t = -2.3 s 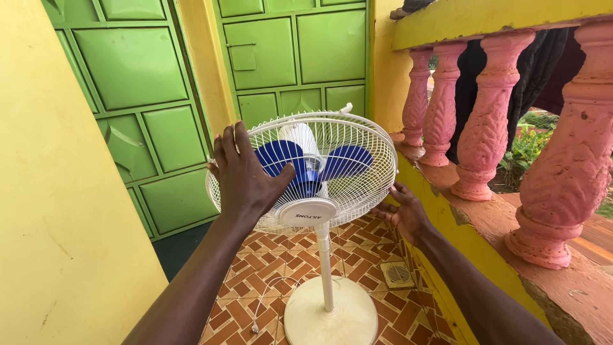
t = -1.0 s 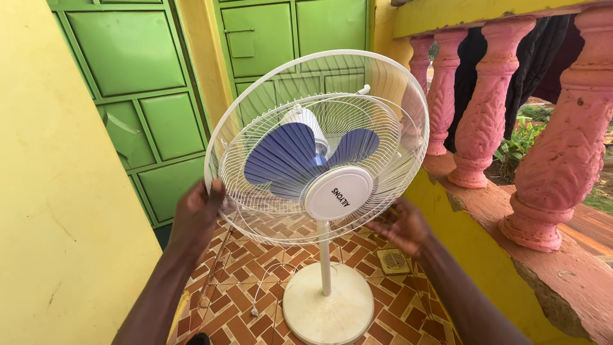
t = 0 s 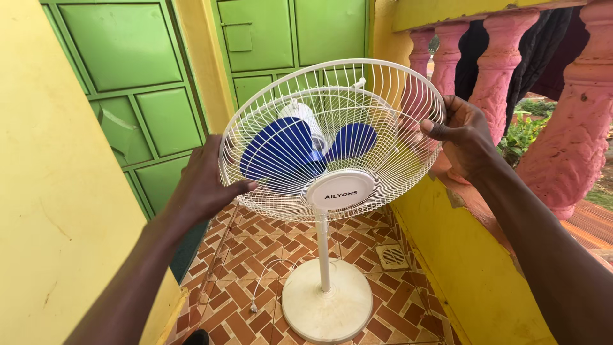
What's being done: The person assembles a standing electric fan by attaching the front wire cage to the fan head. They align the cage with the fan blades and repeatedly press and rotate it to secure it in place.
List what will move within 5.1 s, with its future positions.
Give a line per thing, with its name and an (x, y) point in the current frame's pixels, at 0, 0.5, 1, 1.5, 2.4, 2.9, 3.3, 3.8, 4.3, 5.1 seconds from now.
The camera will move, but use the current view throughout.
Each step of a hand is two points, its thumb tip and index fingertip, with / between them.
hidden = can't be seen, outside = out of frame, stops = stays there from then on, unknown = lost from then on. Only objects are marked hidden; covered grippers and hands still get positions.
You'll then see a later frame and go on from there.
white wire front fan cage: (331, 142) (315, 148) (310, 153) stops
left hand: (258, 185)/(230, 147) (249, 193)/(218, 168) (254, 201)/(220, 177) (250, 197)/(221, 177) (250, 193)/(220, 164) (251, 193)/(220, 165) (254, 186)/(216, 147) (245, 184)/(217, 155) (245, 186)/(217, 157) (321, 150)/(283, 86)
right hand: (421, 125)/(426, 107) (393, 133)/(402, 111) (378, 135)/(393, 110) (371, 133)/(389, 104) (386, 135)/(402, 114) (384, 136)/(401, 114) (386, 136)/(400, 119) (378, 141)/(401, 111) (372, 143)/(398, 109) (371, 144)/(397, 109)

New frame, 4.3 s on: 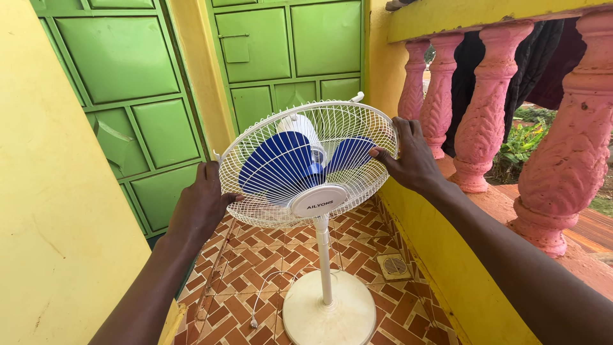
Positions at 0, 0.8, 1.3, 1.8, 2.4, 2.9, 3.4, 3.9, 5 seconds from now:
left hand: (242, 197)/(214, 168) (318, 160)/(280, 97) (343, 163)/(305, 108) (307, 178)/(309, 103) (308, 181)/(309, 105) (308, 182)/(311, 107) (315, 186)/(310, 112) (302, 187)/(301, 116) (303, 186)/(305, 111)
right hand: (369, 151)/(395, 118) (369, 152)/(394, 118) (369, 160)/(396, 124) (369, 157)/(395, 121) (357, 93)/(359, 111) (357, 104)/(362, 120) (427, 141)/(417, 147) (406, 161)/(369, 176) (398, 163)/(370, 171)

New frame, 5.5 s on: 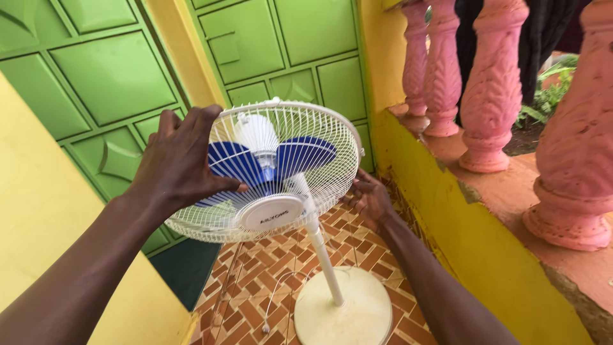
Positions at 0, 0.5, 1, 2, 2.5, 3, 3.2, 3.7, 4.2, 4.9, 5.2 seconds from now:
white wire front fan cage: (264, 173) (265, 173) (267, 172) (261, 178) (260, 178) (265, 178) (264, 176) (256, 175) (253, 173) stops
left hand: (242, 198)/(219, 113) (246, 197)/(215, 113) (242, 198)/(214, 116) (240, 199)/(218, 114) (240, 202)/(214, 116) (243, 203)/(219, 121) (242, 203)/(220, 117) (245, 197)/(221, 114) (247, 199)/(213, 115) (256, 196)/(226, 100) (259, 192)/(229, 103)
right hand: (355, 180)/(348, 166) (357, 170)/(353, 164) (370, 152)/(361, 154) (364, 147)/(370, 154) (332, 193)/(349, 158) (345, 191)/(356, 166) (345, 192)/(357, 167) (343, 193)/(359, 169) (378, 154)/(348, 169) (357, 138)/(359, 129) (359, 136)/(365, 140)

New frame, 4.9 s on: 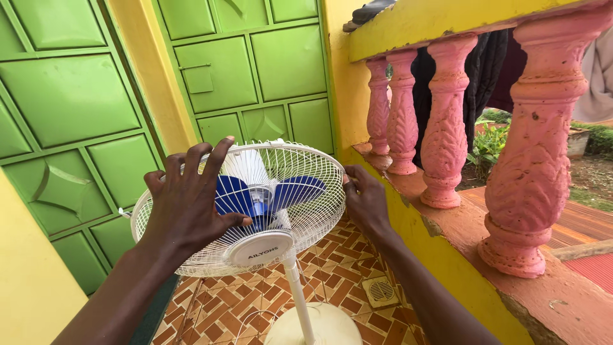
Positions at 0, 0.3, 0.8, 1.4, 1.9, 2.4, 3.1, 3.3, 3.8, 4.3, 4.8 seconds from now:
white wire front fan cage: (243, 210) (241, 208) (243, 209) (245, 209) (244, 209) (243, 209) (241, 209) (241, 209) (241, 209) (233, 213) (226, 215)
left hand: (251, 234)/(229, 140) (254, 229)/(233, 143) (262, 179)/(242, 152) (256, 224)/(238, 150) (256, 223)/(236, 150) (254, 217)/(228, 149) (258, 218)/(233, 145) (260, 221)/(241, 142) (262, 217)/(238, 141) (261, 222)/(234, 141) (261, 221)/(225, 141)
right hand: (342, 179)/(343, 171) (344, 177)/(349, 181) (346, 185)/(352, 185) (348, 186)/(354, 187) (361, 184)/(353, 187) (362, 188)/(335, 201) (356, 192)/(332, 202) (351, 193)/(338, 203) (318, 179)/(335, 155) (326, 165)/(328, 159) (330, 166)/(331, 165)

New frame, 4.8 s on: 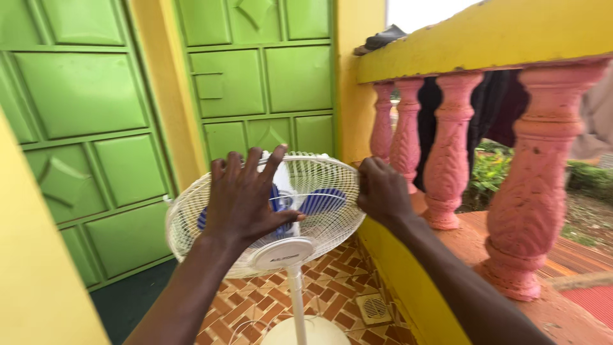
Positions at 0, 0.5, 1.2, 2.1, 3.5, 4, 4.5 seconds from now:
left hand: (306, 223)/(281, 147) (302, 224)/(276, 153) (299, 167)/(282, 167) (296, 168)/(278, 172) (180, 201)/(173, 205) (179, 204)/(181, 198) (190, 210)/(185, 197)
right hand: (363, 178)/(364, 177) (362, 182)/(363, 176) (364, 187)/(366, 182) (318, 157)/(322, 163) (303, 170)/(306, 159) (303, 164)/(308, 160) (304, 161)/(308, 160)

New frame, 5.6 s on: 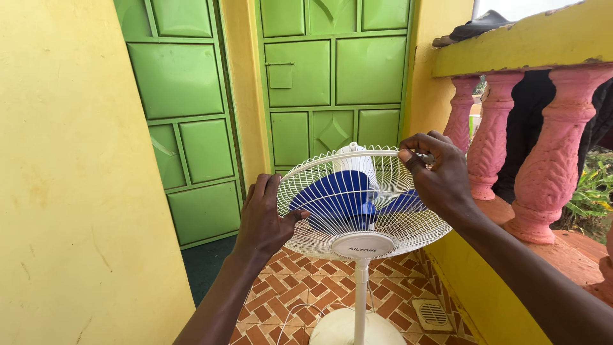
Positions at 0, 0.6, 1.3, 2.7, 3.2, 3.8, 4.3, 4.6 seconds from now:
left hand: (315, 215)/(279, 175) (277, 168)/(276, 185) (389, 223)/(391, 139) (399, 227)/(416, 151) (398, 228)/(410, 149) (428, 203)/(423, 147) (427, 169)/(407, 155) (422, 162)/(406, 156)
right hand: (400, 152)/(403, 150) (398, 152)/(402, 146) (391, 155)/(403, 141) (464, 210)/(426, 218) (459, 200)/(457, 188) (462, 199)/(465, 201) (457, 200)/(460, 205) (457, 202)/(457, 205)

